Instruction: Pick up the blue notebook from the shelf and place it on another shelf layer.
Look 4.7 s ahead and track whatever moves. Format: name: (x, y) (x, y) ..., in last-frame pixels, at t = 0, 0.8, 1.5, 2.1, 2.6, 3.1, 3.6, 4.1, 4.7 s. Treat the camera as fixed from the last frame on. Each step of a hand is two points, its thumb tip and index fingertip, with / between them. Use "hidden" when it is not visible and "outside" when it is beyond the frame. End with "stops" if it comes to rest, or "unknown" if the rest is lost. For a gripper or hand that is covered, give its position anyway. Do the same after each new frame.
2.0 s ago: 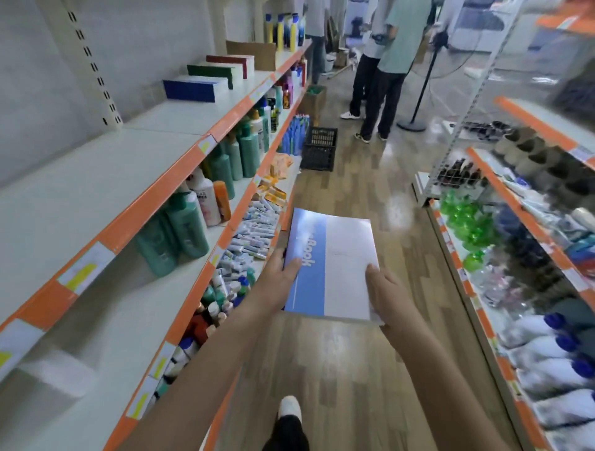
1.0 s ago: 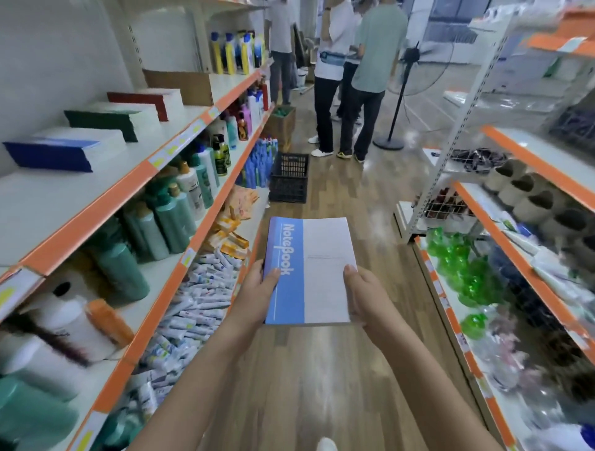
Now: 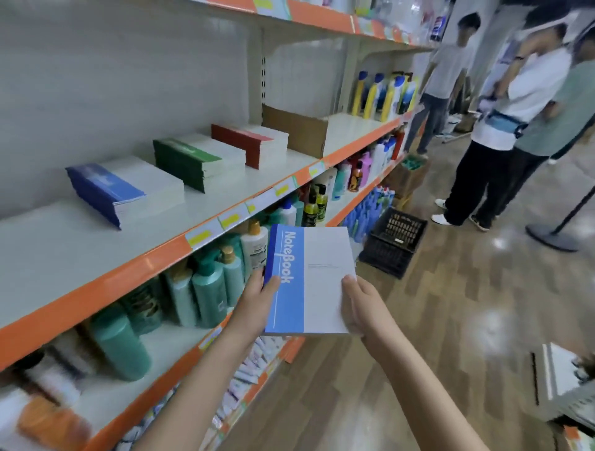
blue and white notebook: (310, 278) (195, 198) (166, 183) (130, 171) (127, 175) (126, 177) (127, 176) (128, 174) (131, 159)
left hand: (277, 274)/(284, 267) (167, 205)/(166, 194) (132, 192)/(137, 198) (86, 176)/(98, 183) (92, 183)/(101, 187) (89, 175)/(97, 177) (89, 177)/(101, 190) (83, 176)/(113, 184) (143, 172)/(124, 171)
right hand: (346, 276)/(330, 280) (221, 185)/(211, 196) (193, 168)/(205, 173) (162, 158)/(169, 166) (150, 167)/(157, 173) (143, 168)/(142, 173) (147, 166)/(144, 175) (147, 165)/(145, 173) (150, 179)/(154, 171)

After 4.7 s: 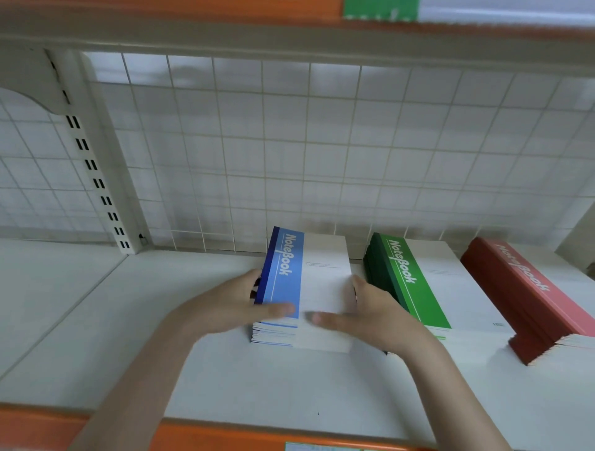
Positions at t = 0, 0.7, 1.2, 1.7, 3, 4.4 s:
left hand: (297, 309)/(292, 282) (280, 336)/(273, 298) (275, 336)/(270, 311) (269, 341)/(264, 315) (377, 311)/(351, 248) (432, 341)/(404, 305)
right hand: (307, 314)/(333, 290) (318, 339)/(347, 310) (319, 336)/(350, 303) (319, 343)/(347, 318) (378, 293)/(389, 275) (467, 347)/(491, 316)

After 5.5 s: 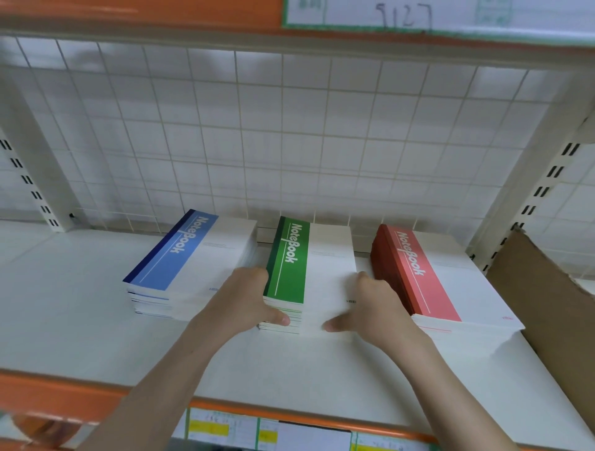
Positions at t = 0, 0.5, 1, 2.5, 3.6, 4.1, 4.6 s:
left hand: (290, 321)/(277, 289) (286, 325)/(275, 293) (278, 335)/(273, 296) (437, 314)/(422, 259) (421, 337)/(404, 297) (421, 345)/(406, 307) (417, 342)/(405, 306)
right hand: (321, 325)/(352, 294) (324, 331)/(352, 314) (334, 338)/(350, 307) (468, 289)/(481, 248) (465, 338)/(485, 318) (468, 347)/(489, 323) (469, 344)/(482, 322)

